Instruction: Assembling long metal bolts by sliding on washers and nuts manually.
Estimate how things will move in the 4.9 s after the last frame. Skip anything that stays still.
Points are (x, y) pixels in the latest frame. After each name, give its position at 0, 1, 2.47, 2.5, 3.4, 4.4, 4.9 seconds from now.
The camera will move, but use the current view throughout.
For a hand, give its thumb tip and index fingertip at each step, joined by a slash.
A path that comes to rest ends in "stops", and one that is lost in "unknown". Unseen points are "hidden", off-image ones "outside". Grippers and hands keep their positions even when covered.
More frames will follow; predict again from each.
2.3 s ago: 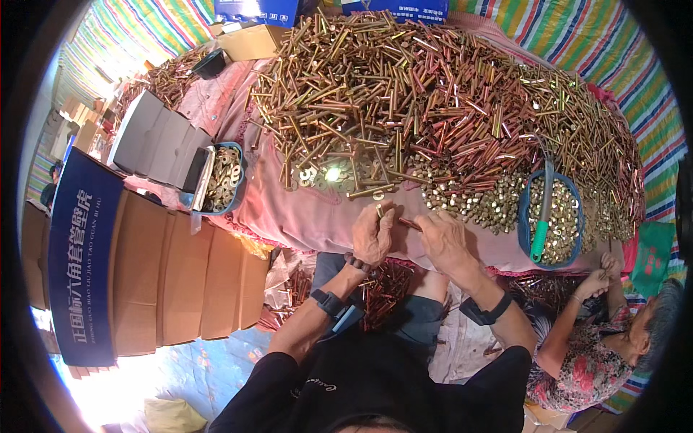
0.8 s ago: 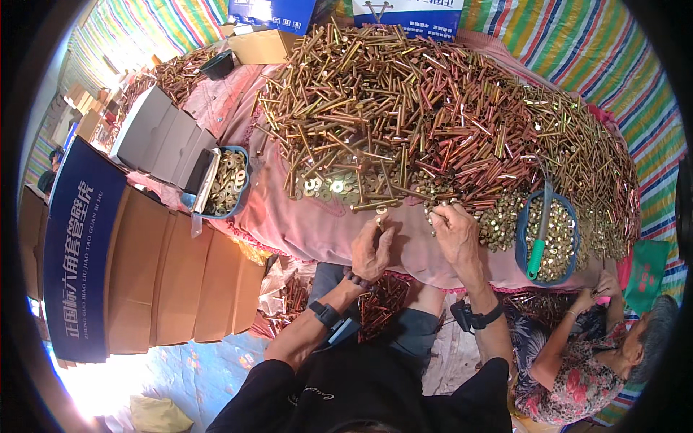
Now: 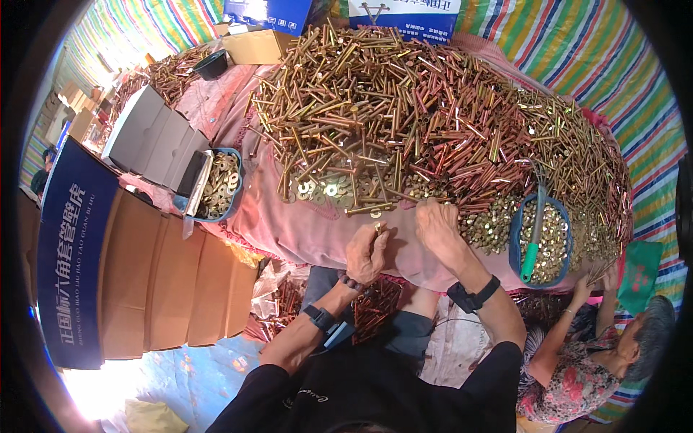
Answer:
brass hex bolt: (379, 227) (384, 226) (398, 255) (398, 255) (388, 235) hidden hidden
small cone nut: hidden (387, 223) (348, 226) (348, 226) (390, 233) (381, 230) (376, 228)
left hand: (385, 234)/(384, 225) (389, 237)/(387, 224) (393, 259)/(395, 241) (391, 260)/(394, 241) (394, 243)/(389, 232) (383, 237)/(382, 232) (380, 238)/(378, 234)
right hand: (419, 219)/(425, 217) (385, 228)/(383, 214) (360, 223)/(353, 216) (357, 224)/(350, 217) (398, 233)/(391, 221) (384, 238)/(377, 233) (376, 235)/(378, 221)

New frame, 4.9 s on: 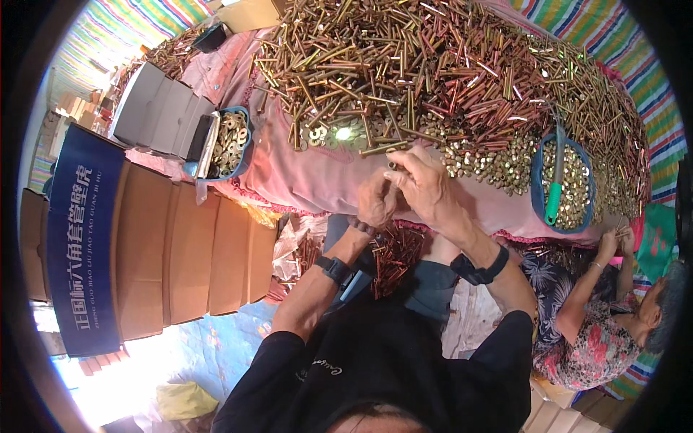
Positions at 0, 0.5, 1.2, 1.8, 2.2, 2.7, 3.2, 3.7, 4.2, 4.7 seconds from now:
small cone nut: (392, 166) hidden hidden (406, 170) (404, 170) (401, 170) (403, 171) (405, 172) hidden hidden
left hand: (397, 180)/(395, 176) (403, 182)/(403, 173) (404, 182)/(404, 174) (405, 182)/(407, 173) (409, 181)/(403, 174) (405, 181)/(402, 175) (406, 184)/(404, 174) (408, 182)/(403, 175) stops
right hand: (393, 173)/(393, 159) (397, 169)/(400, 159) (392, 170)/(408, 167) (393, 175)/(413, 170) (399, 175)/(400, 160) (393, 178)/(406, 166) (396, 180)/(409, 169) (394, 181)/(413, 171) (403, 175)/(414, 168) (405, 171)/(412, 162)

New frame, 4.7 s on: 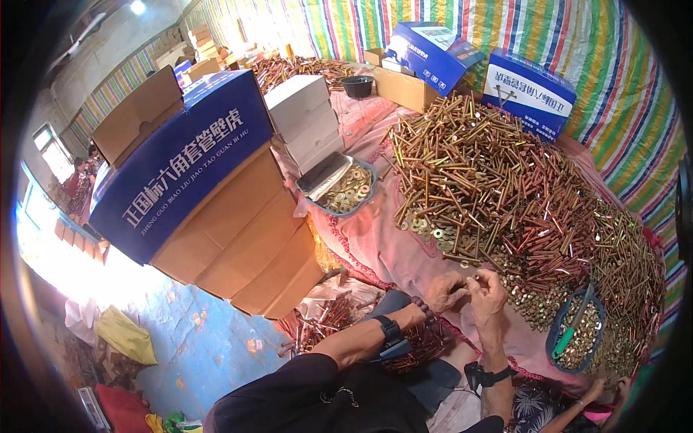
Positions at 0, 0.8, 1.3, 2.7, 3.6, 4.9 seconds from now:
brass hex bolt: (461, 259) (461, 259) (461, 259) (445, 253) (473, 280) (472, 274)
flat brass washer: (463, 264) (463, 264) hidden (464, 263) (483, 274) hidden
left hand: (467, 292)/(462, 286) (462, 277)/(456, 281) (459, 277)/(453, 279) (447, 262)/(443, 260) (473, 285)/(473, 280) (465, 286)/(474, 267)
right hand: (469, 281)/(477, 277) (446, 328)/(449, 321) (396, 358)/(397, 353) (463, 270)/(468, 267) (487, 271)/(480, 282) (521, 252)/(525, 248)

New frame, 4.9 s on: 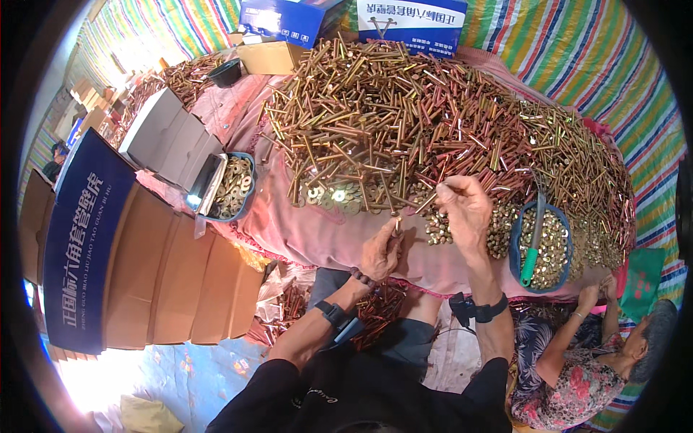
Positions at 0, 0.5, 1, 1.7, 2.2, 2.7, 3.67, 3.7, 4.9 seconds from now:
copper-coloured sleeve: (427, 202) (408, 214) (402, 224) (395, 234) (398, 235) (398, 239) hidden hidden hidden
left hand: (395, 240)/(397, 217) (397, 242)/(400, 219) (402, 240)/(399, 224) (400, 237)/(394, 229) (402, 237)/(398, 230) (401, 240)/(401, 229) (401, 240)/(401, 234) (401, 240)/(401, 235) (397, 243)/(395, 238)
right hand: (441, 188)/(444, 181) (414, 200)/(420, 196) (398, 231)/(399, 221) (428, 228)/(434, 227) (427, 229)/(431, 226) (409, 225)/(406, 218) (400, 231)/(408, 220) (400, 232)/(408, 220) (394, 238)/(406, 224)

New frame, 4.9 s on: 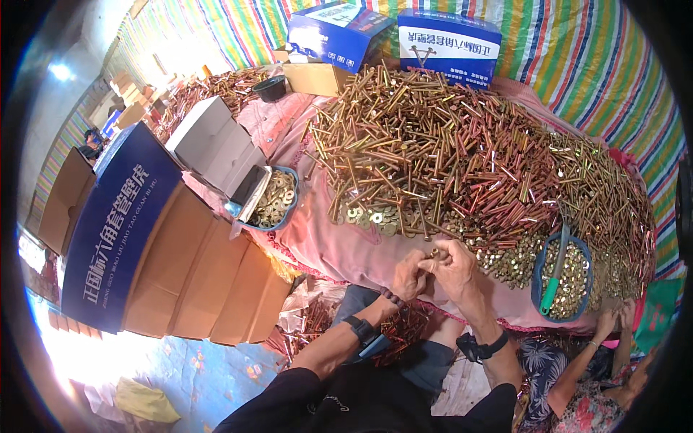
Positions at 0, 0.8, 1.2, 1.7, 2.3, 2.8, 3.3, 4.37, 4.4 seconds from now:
brass hex bolt: hidden (430, 259) (418, 288) hidden hidden hidden hidden hidden hidden
small cone nut: (436, 254) (433, 256) (418, 287) hidden hidden hidden hidden hidden hidden
brass hex bolt: hidden (440, 227) (440, 227) (440, 229) (413, 254) (409, 254) (401, 249) (408, 257) (408, 256)
left hand: (426, 266)/(425, 261) (430, 263)/(427, 259) (425, 298)/(425, 291) (416, 314)/(424, 304) (418, 258)/(420, 258) (418, 258)/(417, 260) (413, 253)/(415, 248) (415, 259)/(411, 258) (415, 259)/(411, 258)
right hand: (425, 260)/(437, 248) (431, 255)/(443, 249) (424, 303)/(445, 303) (448, 237)/(452, 232) (425, 269)/(426, 268) (437, 220)/(443, 224) (422, 232)/(427, 234) (433, 236)/(437, 232) (435, 236)/(439, 232)

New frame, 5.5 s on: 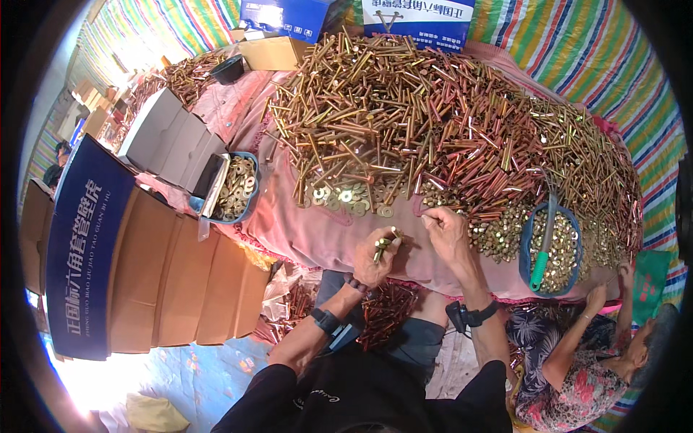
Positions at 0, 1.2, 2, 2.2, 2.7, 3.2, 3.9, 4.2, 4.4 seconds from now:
flat brass washer: (424, 216) (404, 227) (404, 241) (406, 241) (402, 238) hidden hidden hidden hidden
copper-coloured sleeve: hidden hidden hidden (421, 182) (426, 195) (408, 220) (400, 235) stops
right hand: (426, 218)/(427, 216) (408, 221)/(410, 223) (419, 180)/(427, 189) (415, 189)/(421, 201) (421, 206)/(433, 182) (408, 225)/(413, 195) (399, 240)/(400, 221) (438, 216)/(440, 211) (435, 206)/(439, 204)

